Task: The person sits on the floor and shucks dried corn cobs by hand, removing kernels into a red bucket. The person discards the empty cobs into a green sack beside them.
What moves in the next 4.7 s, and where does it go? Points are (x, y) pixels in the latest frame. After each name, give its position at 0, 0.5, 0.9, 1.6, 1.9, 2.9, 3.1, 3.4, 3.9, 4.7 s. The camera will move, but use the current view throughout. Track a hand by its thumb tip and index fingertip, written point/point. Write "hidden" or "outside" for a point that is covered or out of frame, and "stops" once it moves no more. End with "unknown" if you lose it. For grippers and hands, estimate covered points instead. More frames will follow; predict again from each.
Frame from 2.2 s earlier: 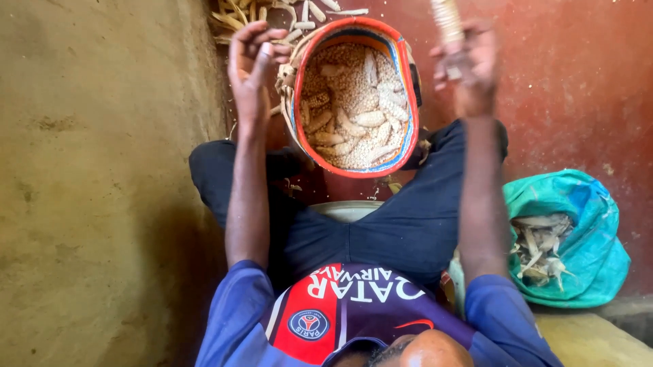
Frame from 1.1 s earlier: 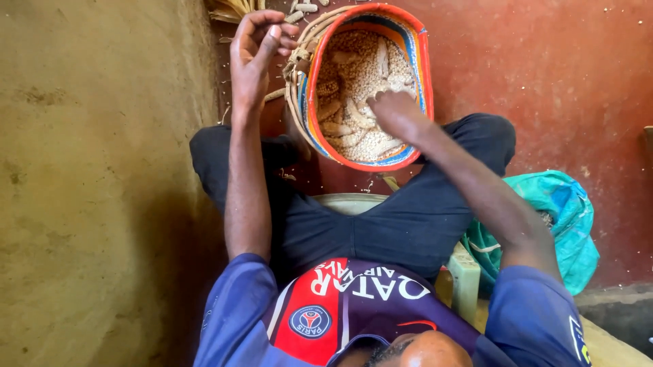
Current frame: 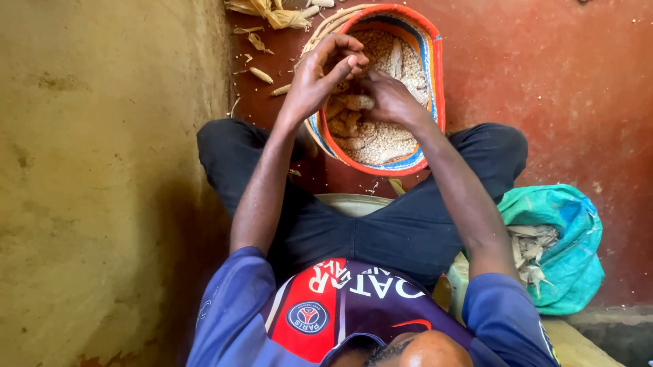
small pale corn ear with a wispy tip: (358, 102) (386, 77) (384, 77) (379, 79) (383, 74) (402, 80) (402, 83) (391, 80) stops
left hand: (356, 56)/(361, 48) (388, 81)/(390, 67) (387, 83)/(388, 77) (381, 70)/(388, 74) (389, 68)/(395, 67) (412, 71)/(408, 53) (409, 69)/(413, 55) (394, 69)/(407, 62) (395, 74)/(414, 56) (398, 66)/(403, 45)
right hand: (361, 118)/(351, 89) (381, 88)/(390, 66) (385, 91)/(393, 66) (385, 93)/(383, 66) (388, 85)/(390, 58) (407, 78)/(400, 63) (397, 86)/(393, 65) (391, 84)/(384, 66) (408, 76)/(390, 67) (395, 83)/(389, 70)

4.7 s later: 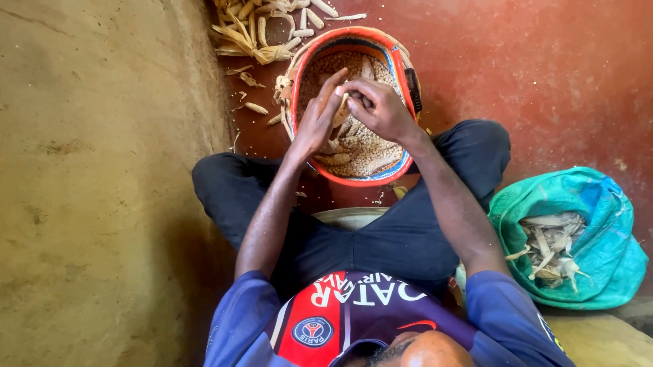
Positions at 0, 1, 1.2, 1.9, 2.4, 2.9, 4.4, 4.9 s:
small pale corn ear with a wispy tip: (342, 102) (326, 99) (331, 101) (328, 105) (327, 99) (327, 101) stops
left hand: (340, 86)/(347, 66) (325, 85)/(336, 87) (330, 90)/(341, 90) (322, 83)/(334, 97) (332, 83)/(339, 78) (331, 87)/(335, 89) (336, 88)/(334, 102) (325, 81)/(336, 100)
right hand: (347, 101)/(340, 90) (336, 124)/(325, 111) (335, 121)/(329, 113) (339, 126)/(324, 90) (335, 115)/(325, 99) (335, 117)/(323, 90) (340, 121)/(321, 108) (335, 120)/(330, 121)

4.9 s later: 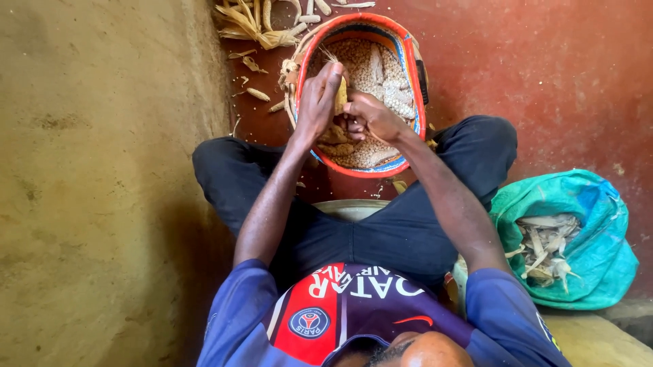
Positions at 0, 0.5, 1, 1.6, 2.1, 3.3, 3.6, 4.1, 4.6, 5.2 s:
small pale corn ear with a wispy tip: (339, 92) (339, 93) (342, 92) (340, 90) (337, 87) (339, 87) (337, 86) (339, 86) (336, 81) (333, 60)
left hand: (337, 67)/(345, 87) (337, 68)/(354, 82) (343, 70)/(349, 85) (340, 68)/(353, 80) (339, 68)/(343, 78) (333, 65)/(340, 78) (335, 68)/(335, 78) (339, 71)/(337, 77) (334, 66)/(344, 67) (338, 74)/(331, 41)
right hand: (343, 108)/(339, 109) (345, 111)/(342, 110) (345, 107)/(332, 91) (336, 112)/(328, 95) (348, 102)/(337, 70) (349, 106)/(335, 74) (345, 108)/(337, 71) (345, 108)/(336, 69) (345, 102)/(334, 86) (366, 74)/(363, 69)

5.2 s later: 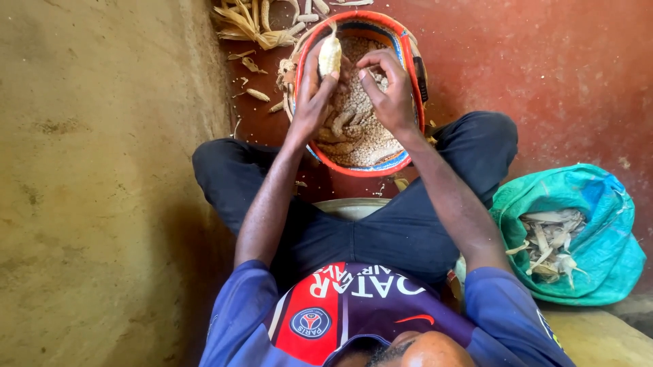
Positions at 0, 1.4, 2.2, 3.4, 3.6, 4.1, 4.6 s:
small pale corn ear with a wispy tip: (330, 58) (351, 75) (347, 76) (366, 73) (365, 76) (364, 73) (356, 71)
left hand: (335, 72)/(327, 38) (348, 96)/(349, 49) (347, 97)/(350, 55) (357, 96)/(356, 51) (354, 100)/(356, 56) (360, 86)/(372, 63) (349, 85)/(363, 61)
right hand: (363, 71)/(360, 66) (354, 78)/(351, 55) (356, 76)/(350, 51) (351, 79)/(366, 68) (348, 79)/(359, 70) (355, 77)/(363, 59) (359, 75)/(361, 53)

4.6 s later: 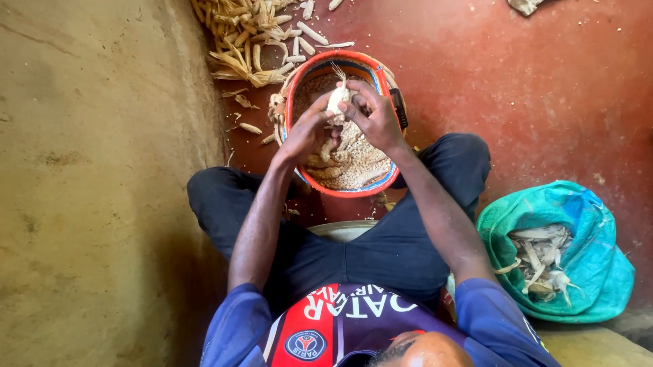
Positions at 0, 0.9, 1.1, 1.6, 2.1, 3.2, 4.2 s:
right hand: (340, 105)/(341, 86) (339, 102)/(335, 86) (339, 105)/(336, 89) (338, 105)/(334, 89) (330, 111)/(322, 92) (341, 105)/(332, 90) (339, 108)/(331, 95)

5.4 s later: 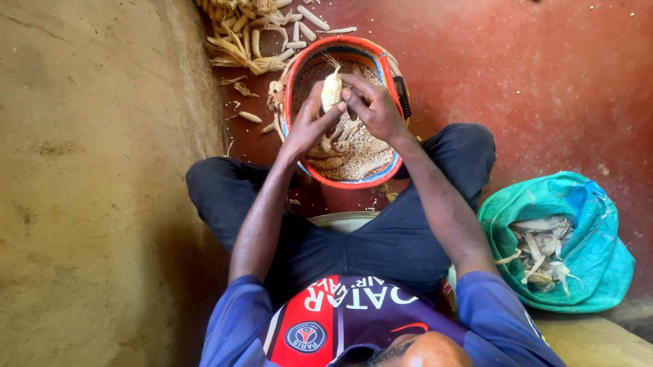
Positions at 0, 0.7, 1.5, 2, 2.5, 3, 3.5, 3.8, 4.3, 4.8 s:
small pale corn ear with a wispy tip: (332, 92) (324, 87) (335, 101) stops
left hand: (343, 103)/(340, 87) (332, 95)/(331, 82) (337, 102)/(351, 92) (331, 103)/(348, 92) (331, 94)/(343, 87) (343, 103)/(348, 97) (323, 92)/(340, 89) (328, 94)/(351, 86) (340, 103)/(353, 92) (323, 90)/(345, 83)
right hand: (344, 92)/(332, 80) (343, 93)/(338, 83) (342, 113)/(330, 99) (344, 109)/(329, 99) (340, 117)/(324, 104) (340, 108)/(332, 108) (341, 110)/(327, 107) (333, 121)/(325, 110) (335, 118)/(327, 111) (339, 114)/(327, 107)

